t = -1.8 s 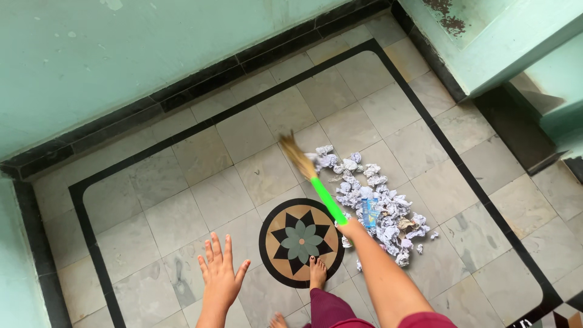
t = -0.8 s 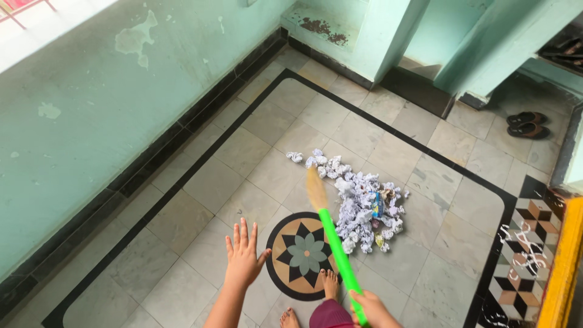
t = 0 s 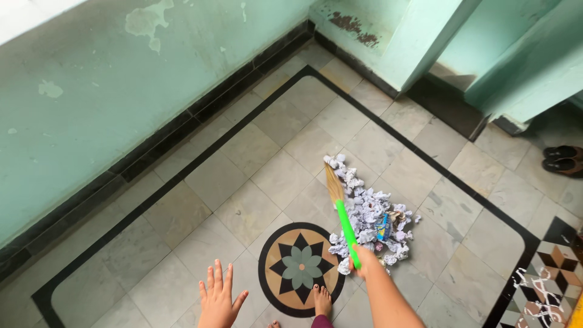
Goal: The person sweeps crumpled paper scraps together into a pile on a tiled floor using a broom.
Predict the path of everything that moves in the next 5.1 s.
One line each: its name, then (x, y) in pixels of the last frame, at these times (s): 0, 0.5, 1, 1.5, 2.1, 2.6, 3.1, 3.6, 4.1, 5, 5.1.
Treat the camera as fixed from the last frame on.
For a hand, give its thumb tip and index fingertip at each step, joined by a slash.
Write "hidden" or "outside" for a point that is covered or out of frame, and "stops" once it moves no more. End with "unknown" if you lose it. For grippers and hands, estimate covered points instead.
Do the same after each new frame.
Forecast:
grass broom with green handle: (342, 211) (382, 271) (366, 299) (450, 297) (477, 282) outside (496, 294) (487, 317) (416, 297) (363, 270) (371, 275)
pile of crumpled paper scraps: (372, 219) (398, 231) (408, 240) (451, 238) (467, 236) (469, 241) (481, 232) (478, 241) (446, 243) (404, 252) (402, 252)
left hand: (246, 290)/(230, 263) (292, 273)/(280, 244) (313, 293)/(303, 258) (372, 302)/(357, 269) (406, 325)/(389, 290) outside/(403, 294) (417, 319)/(397, 285) (422, 323)/(404, 288) (394, 321)/(379, 286) (303, 294)/(297, 259) (299, 292)/(293, 257)
right hand: (350, 240)/(348, 249) (391, 317)/outside outside outside outside outside outside outside outside (367, 311)/(370, 314) (367, 317)/(370, 322)

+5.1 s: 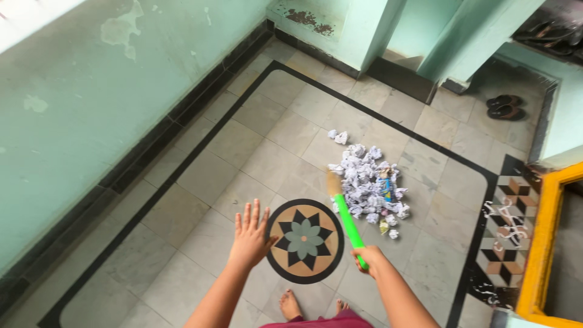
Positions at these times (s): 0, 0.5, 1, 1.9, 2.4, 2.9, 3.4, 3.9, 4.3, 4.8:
grass broom with green handle: (344, 213) (314, 191) (312, 142) (370, 173) (361, 170) (357, 110) (356, 130) (417, 131) (420, 136) (443, 132)
pile of crumpled paper scraps: (366, 185) (362, 168) (361, 156) (372, 158) (377, 158) (371, 155) (365, 153) (419, 122) (445, 156) (445, 156)
left hand: (279, 235)/(267, 206) (277, 213)/(265, 186) (278, 196)/(261, 174) (285, 189)/(268, 167) (306, 185)/(292, 159) (308, 160)/(296, 135) (310, 155)/(299, 131) (344, 145)/(338, 117) (369, 155)/(365, 116) (424, 131)/(448, 110)
right hand: (348, 249)/(351, 252) (335, 228)/(338, 227) (336, 187)/(343, 177) (383, 200)/(383, 206) (380, 212)/(378, 211) (363, 136)/(368, 130) (368, 140)/(368, 141) (445, 155)/(439, 158) (464, 174)/(456, 161) outside/(579, 189)

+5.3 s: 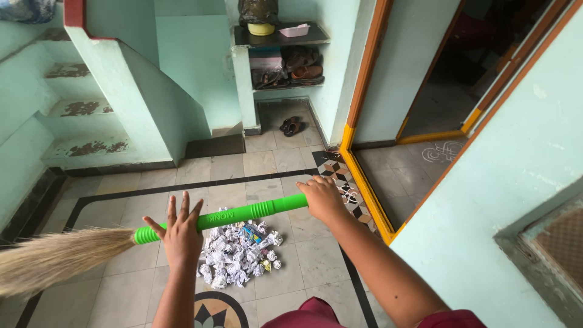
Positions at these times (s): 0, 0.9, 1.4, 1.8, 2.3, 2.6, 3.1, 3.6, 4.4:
grass broom with green handle: (169, 231) (126, 219) (127, 270) (157, 298) (173, 318) (179, 311) (198, 289) (341, 250) (305, 264)
pile of crumpled paper scraps: (235, 252) (235, 252) (235, 252) (235, 252) (235, 252) (235, 252) (235, 252) (235, 252) (250, 227)
left hand: (192, 222)/(201, 201) (151, 217)/(164, 194) (155, 266)/(170, 245) (184, 294)/(196, 271) (202, 310)/(211, 286) (208, 301)/(217, 282) (222, 289)/(231, 271) (247, 289)/(233, 269) (241, 304)/(233, 280)
right hand: (314, 198)/(299, 183) (276, 217)/(265, 200) (271, 273)/(260, 261) (293, 297)/(281, 284) (306, 294)/(294, 286) (305, 302)/(296, 290) (294, 307)/(302, 301) (362, 313)/(374, 307) (339, 308)/(333, 292)

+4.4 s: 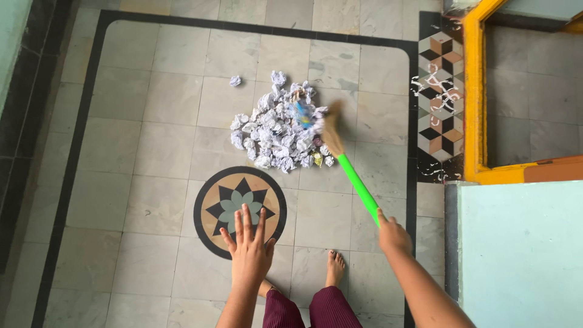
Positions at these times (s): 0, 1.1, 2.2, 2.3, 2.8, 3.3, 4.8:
grass broom with green handle: (349, 170) (344, 164) (389, 143) (380, 138) (358, 134) (449, 93) outside
pile of crumpled paper scraps: (282, 128) (243, 152) (275, 148) stops
left hand: (273, 239)/(262, 210) (268, 237)/(251, 200) (336, 255)/(319, 212) (333, 248)/(314, 205) (320, 203)/(300, 152) (383, 147)/(373, 91) outside
right hand: (388, 232)/(382, 210) (387, 249)/(391, 221) (384, 186)/(393, 191) (372, 175)/(381, 181) (360, 182)/(363, 184) (435, 132)/(440, 138) (479, 21)/(476, 30)

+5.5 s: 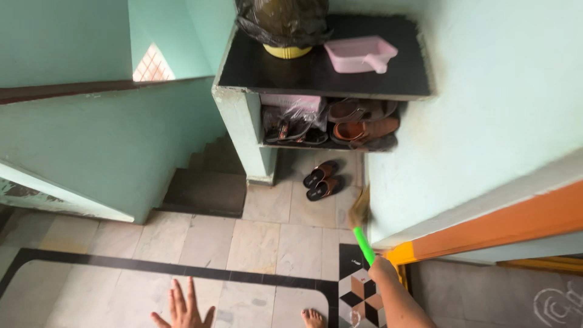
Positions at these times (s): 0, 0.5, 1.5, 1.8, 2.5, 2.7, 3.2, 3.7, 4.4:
grass broom with green handle: (362, 237) (318, 179) (290, 182) (283, 176) (232, 216) (219, 241) (270, 227) (266, 216) (282, 275)
pile of crumpled paper scraps: (218, 277) (218, 277) (218, 277) (218, 277) (218, 277) (182, 296) (205, 273) stops
left hand: (213, 309)/(189, 280) (254, 246)/(231, 224) (259, 220)/(235, 207) (254, 214)/(227, 207) (196, 318)/(157, 318) outside outside (242, 313)/(204, 316) outside
right hand: (372, 267)/(371, 251) (373, 218)/(369, 204) (332, 186)/(322, 182) (338, 177)/(330, 167) (276, 234)/(276, 230) (275, 238)/(268, 225) (300, 243)/(302, 240) (325, 232)/(324, 222) (305, 284)/(306, 281)

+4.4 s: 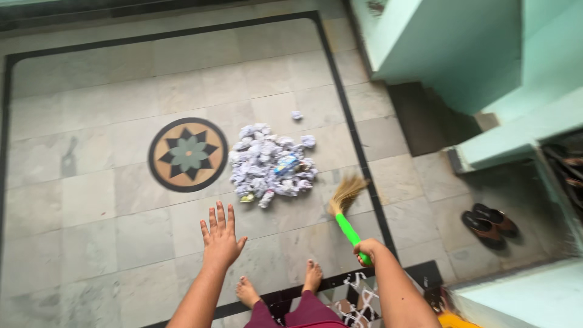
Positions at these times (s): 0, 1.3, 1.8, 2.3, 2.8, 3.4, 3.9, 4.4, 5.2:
grass broom with green handle: (345, 225) (295, 189) (310, 175) (225, 203) (313, 195) (208, 215) (239, 239) (258, 245) (226, 203)
pile of crumpled paper scraps: (271, 165) (196, 191) (199, 178) (167, 190) (146, 194) (128, 210) (117, 209) (117, 212) (112, 221)
left hand: (246, 240)/(229, 207) (198, 278)/(167, 253) (207, 283)/(177, 258) (200, 287)/(170, 263) (185, 289)/(156, 264) (170, 299)/(142, 274) (167, 301)/(137, 275) (165, 304)/(131, 283) (165, 279)/(128, 257)
right hand: (349, 253)/(352, 252) (357, 249)/(357, 232) (333, 210)/(334, 205) (277, 231)/(272, 224) (337, 244)/(342, 234) (269, 254)/(271, 239) (264, 283)/(270, 276) (286, 309)/(293, 298) (289, 250)/(290, 236)

